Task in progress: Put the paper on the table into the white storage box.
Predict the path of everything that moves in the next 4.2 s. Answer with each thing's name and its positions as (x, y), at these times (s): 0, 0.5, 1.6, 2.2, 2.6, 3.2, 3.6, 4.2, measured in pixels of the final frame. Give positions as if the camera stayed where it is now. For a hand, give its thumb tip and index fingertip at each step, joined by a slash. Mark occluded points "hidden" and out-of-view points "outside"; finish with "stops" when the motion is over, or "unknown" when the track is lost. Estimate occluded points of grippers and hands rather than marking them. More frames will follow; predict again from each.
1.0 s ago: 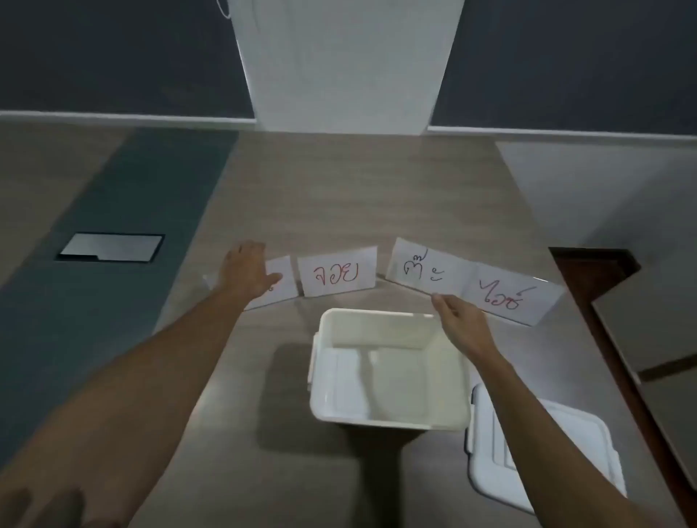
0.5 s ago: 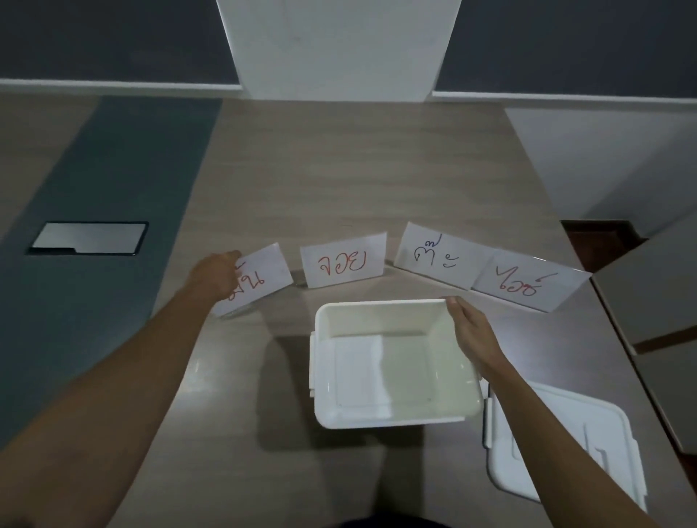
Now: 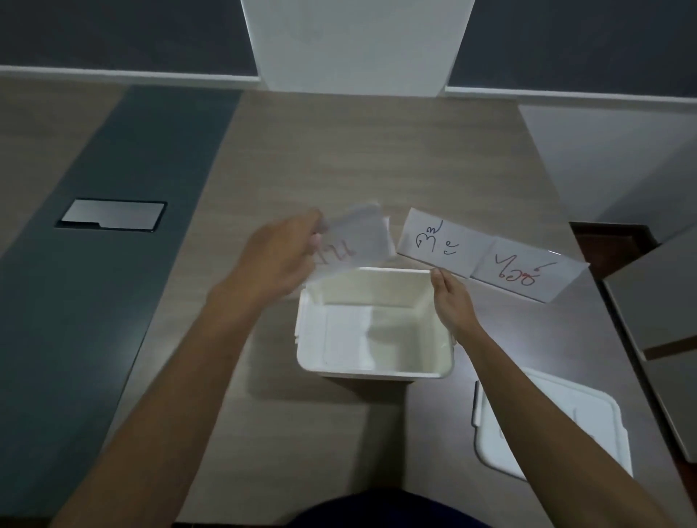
white name card with red writing (จอย): (348, 243) (348, 243) (400, 292) (401, 346) hidden hidden hidden hidden
white name card with dark writing (ต๊ะ): (442, 243) (442, 243) (442, 243) (442, 243) (436, 240) (387, 246) (369, 337) hidden
white storage box: (374, 324) (376, 322) (383, 319) (385, 310) (389, 306) (394, 309) (395, 301) (412, 300)
left hand: (314, 236)/(318, 232) (403, 342)/(376, 376) (376, 283)/(371, 286) (382, 309)/(372, 314) (330, 279)/(325, 252) (327, 274)/(328, 253) (328, 273)/(330, 251) (352, 265)/(355, 245)
right hand: (436, 272)/(426, 283) (438, 271)/(432, 288) (442, 266)/(432, 278) (448, 261)/(440, 276) (442, 235)/(449, 219) (409, 233)/(407, 228) (375, 321)/(398, 348) (539, 271)/(547, 252)

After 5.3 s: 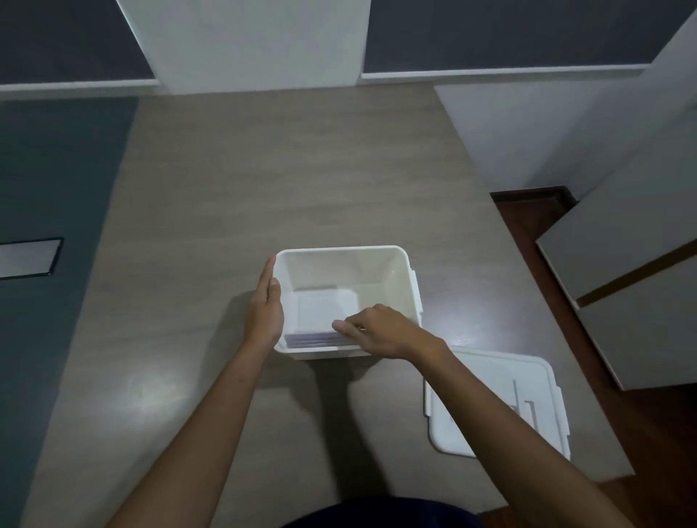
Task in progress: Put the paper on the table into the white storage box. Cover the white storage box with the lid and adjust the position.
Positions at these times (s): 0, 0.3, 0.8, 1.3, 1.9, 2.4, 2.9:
white storage box: (346, 300) (339, 300) (339, 300) (339, 300) (339, 300) (345, 339) (346, 340)
white box lid: (497, 405) (497, 405) (501, 408) (518, 385) (358, 303) (340, 286) (338, 287)
left hand: (274, 279)/(274, 257) (286, 263)/(275, 246) (485, 354)/(452, 325) (501, 364)/(455, 337) (315, 294)/(280, 284) (296, 282)/(287, 291) (286, 282)/(258, 274)
right hand: (338, 321)/(360, 346) (417, 280)/(410, 276) (540, 395)/(573, 391) (563, 382)/(576, 392) (406, 286)/(432, 282) (382, 266)/(398, 282) (384, 264)/(407, 250)

